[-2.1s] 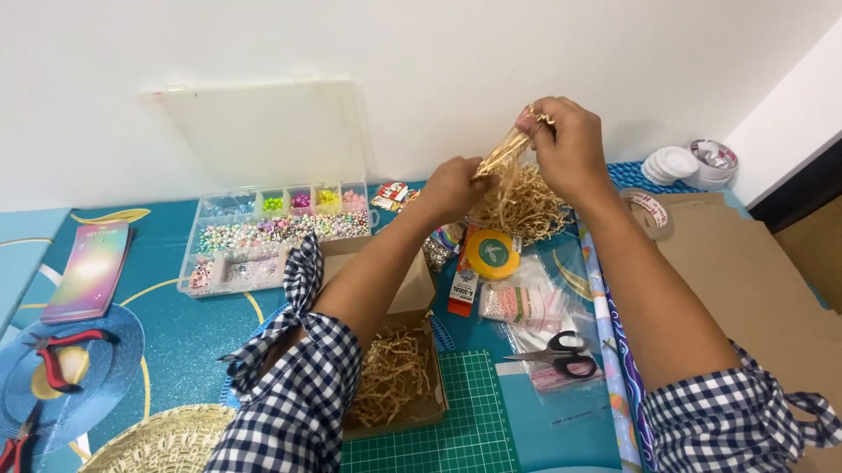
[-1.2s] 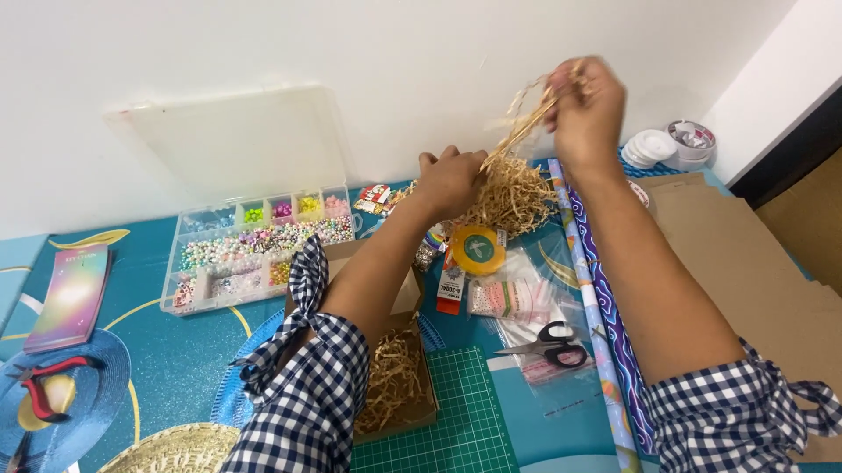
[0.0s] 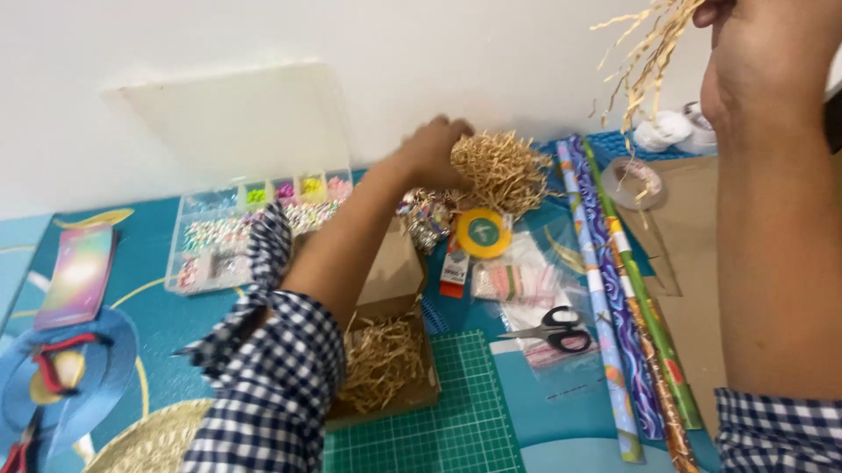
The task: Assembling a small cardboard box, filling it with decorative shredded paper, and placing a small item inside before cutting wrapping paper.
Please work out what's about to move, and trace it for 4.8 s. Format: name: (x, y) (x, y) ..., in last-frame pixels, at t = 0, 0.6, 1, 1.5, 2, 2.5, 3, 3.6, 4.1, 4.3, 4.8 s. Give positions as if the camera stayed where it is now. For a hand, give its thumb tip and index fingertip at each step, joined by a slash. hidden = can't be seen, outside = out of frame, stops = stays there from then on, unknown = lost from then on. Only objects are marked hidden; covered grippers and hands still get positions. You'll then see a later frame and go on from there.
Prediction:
small brown cardboard box: (382, 326) (382, 326) (382, 326) (369, 317) (370, 323) (367, 327) (363, 322) (364, 327) (360, 330) (359, 329) (352, 331)
handful of shredded paper: (481, 147) (343, 262) (350, 360) (371, 362) (366, 368) hidden hidden hidden hidden hidden hidden
left hand: (467, 186)/(471, 136) (372, 344)/(377, 319) (308, 382)/(345, 326) (323, 366)/(351, 325) (329, 384)/(333, 367) (308, 359)/(324, 344) (284, 360)/(304, 343) (337, 412)/(332, 410) (284, 374)/(298, 364) (268, 330)/(265, 324) (292, 327)/(275, 306)

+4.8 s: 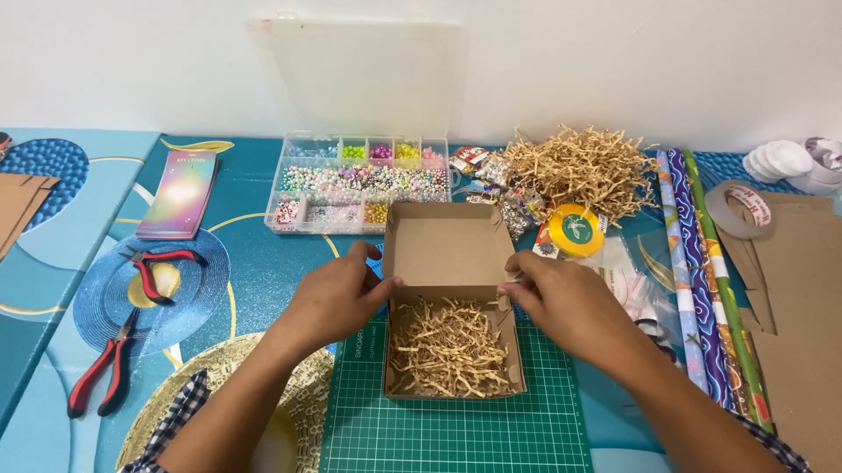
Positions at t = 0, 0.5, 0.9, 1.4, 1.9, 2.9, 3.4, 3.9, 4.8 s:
small brown cardboard box: (451, 297) (451, 297) (450, 296) (442, 268) (423, 287) (423, 309) (421, 292) (435, 300) (457, 305)
small clear bag of beads: hidden hidden hidden hidden hidden hidden (518, 239) (508, 274) (489, 339)
left hand: (396, 280)/(375, 258) (394, 289)/(376, 256) (401, 275)/(388, 232) (391, 251)/(382, 218) (372, 278)/(365, 243) (383, 313)/(359, 272) (432, 366)/(455, 355) (405, 354)/(411, 321) (438, 374)/(406, 361)
right hand: (516, 291)/(509, 270) (518, 290)/(507, 292) (504, 351)/(469, 349) (424, 318)/(429, 299) (414, 430)/(416, 363) (483, 234)/(490, 221) (523, 241)/(528, 235) (475, 335)/(471, 317) (500, 332)/(492, 325)

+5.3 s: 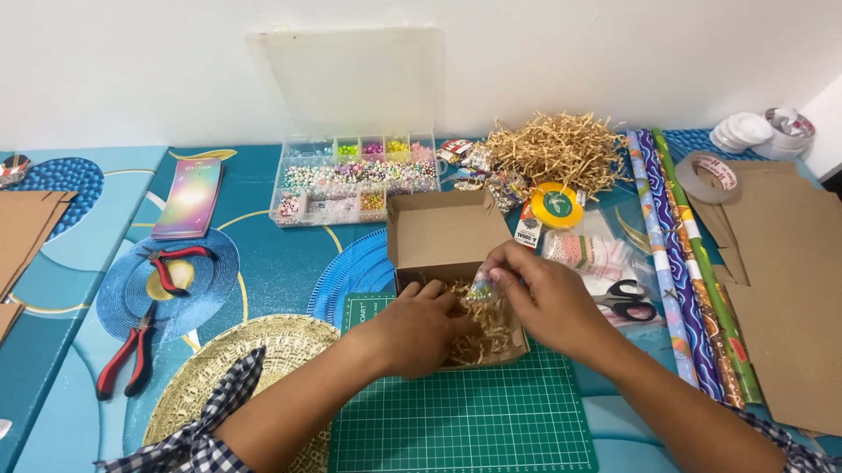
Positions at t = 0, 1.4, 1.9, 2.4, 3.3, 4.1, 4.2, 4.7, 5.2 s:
small clear bag of beads: (482, 288) (458, 310) (480, 313) (468, 312) (459, 305) stops
left hand: (445, 340)/(468, 333) (414, 306)/(416, 284) (414, 311)/(374, 253) (412, 303)/(373, 234) (383, 252)/(382, 238) (390, 255)/(390, 233) (394, 258)/(393, 233) (391, 268)/(394, 239) (389, 272)/(396, 248)
right hand: (496, 275)/(487, 275) (480, 301)/(472, 298) (496, 301)/(489, 297) (487, 306)/(482, 303) (493, 246)/(500, 226) (503, 253)/(498, 226) (504, 258)/(498, 229) (513, 262)/(500, 236) (522, 262)/(510, 241)

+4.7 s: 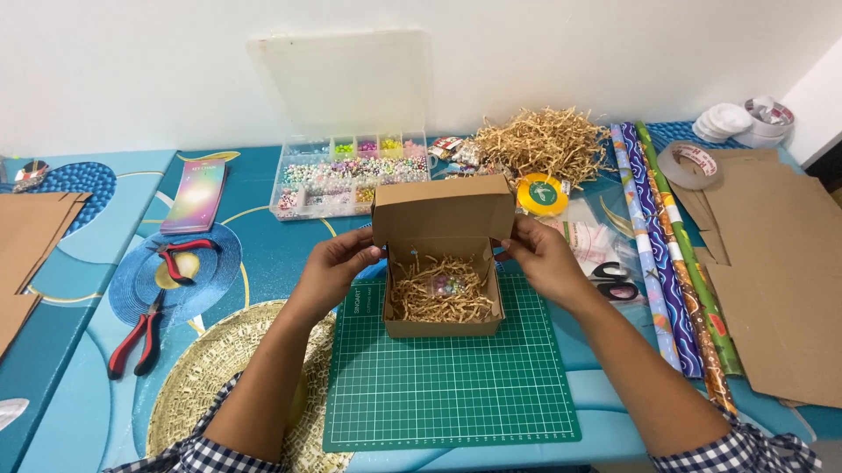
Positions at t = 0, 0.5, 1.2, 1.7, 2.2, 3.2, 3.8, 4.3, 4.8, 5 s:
small brown cardboard box: (442, 256) (445, 263) (447, 279) (444, 283) (444, 284) (444, 280) (441, 284) (444, 247) stops
left hand: (383, 251)/(385, 225) (381, 255)/(388, 233) (383, 262)/(390, 234) (392, 355)/(389, 234) (410, 333)/(411, 230) (411, 337)/(392, 220) (387, 249)/(401, 223) (397, 191)/(398, 203) stops
right hand: (499, 244)/(486, 221) (507, 244)/(496, 225) (502, 257)/(493, 233) (494, 317)/(489, 244) (491, 336)/(481, 250) (497, 311)/(485, 246) (503, 299)/(531, 242) (460, 284)/(458, 278) (462, 291)/(445, 256) (460, 295)/(446, 263)

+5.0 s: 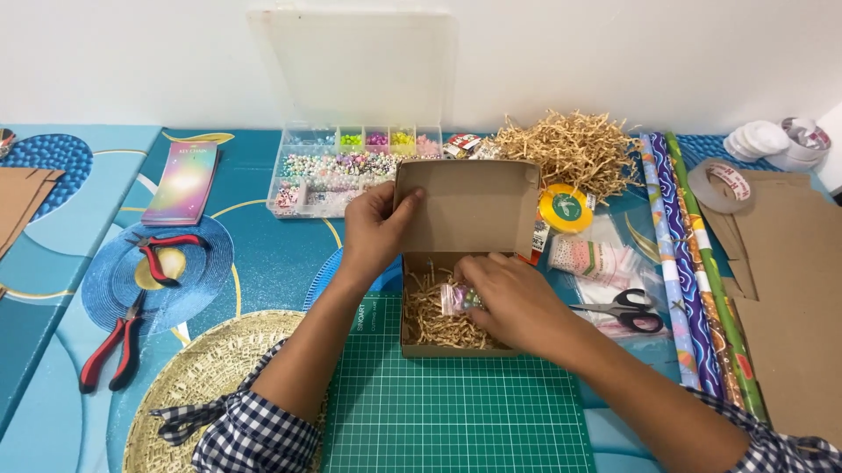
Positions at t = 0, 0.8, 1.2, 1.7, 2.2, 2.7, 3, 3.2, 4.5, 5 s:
small brown cardboard box: (464, 258) (465, 258) (464, 259) (463, 264) (465, 274) (464, 287) (467, 299) (467, 304) stops
left hand: (413, 195)/(415, 206) (413, 197)/(414, 211) (413, 197)/(414, 211) (420, 208)/(420, 208) (388, 270)/(395, 228) (387, 279)/(394, 256) (392, 285)/(398, 263) (388, 296)/(400, 267) (432, 351)/(431, 262) (435, 351)/(428, 262)
right hand: (476, 317)/(463, 280) (468, 325)/(456, 289) (486, 314)/(476, 317) (544, 238)/(570, 208) (528, 270)/(526, 238) (532, 274)/(529, 244) (531, 287)/(524, 253) (533, 295)/(518, 262) (523, 351)/(511, 279) (514, 351)/(507, 283)

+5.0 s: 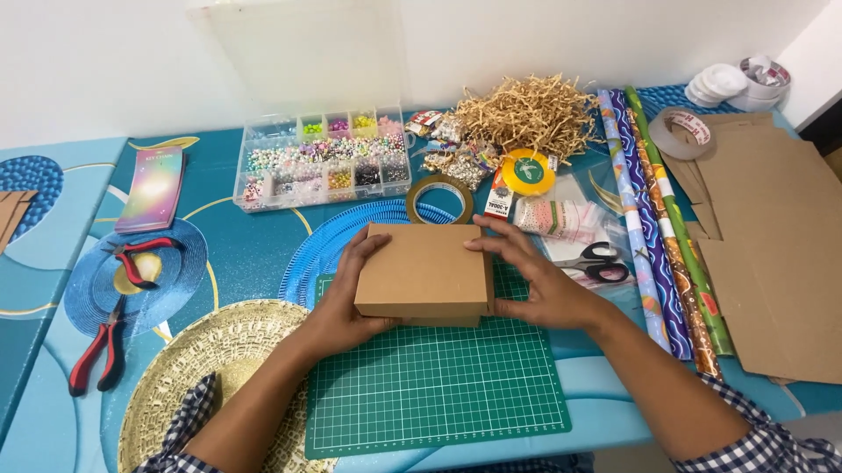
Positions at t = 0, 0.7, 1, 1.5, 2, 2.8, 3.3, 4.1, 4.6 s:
small brown cardboard box: (425, 273) (420, 272) (419, 270) (423, 275) (421, 302) (250, 273) (232, 263) (239, 258) (239, 258)
left hand: (404, 320)/(388, 236) (390, 319)/(379, 226) (391, 299)/(383, 231) (397, 330)/(383, 236) (364, 342)/(332, 251) (201, 274)/(207, 275) (189, 276)/(185, 289) (242, 274)/(194, 239) (353, 332)/(325, 293)
right hand: (480, 312)/(468, 247) (469, 339)/(457, 250) (453, 333)/(433, 276) (447, 324)/(440, 247) (454, 344)/(466, 238) (474, 308)/(481, 229) (476, 388)/(467, 335) (623, 326)/(657, 316) (656, 314)/(690, 308)

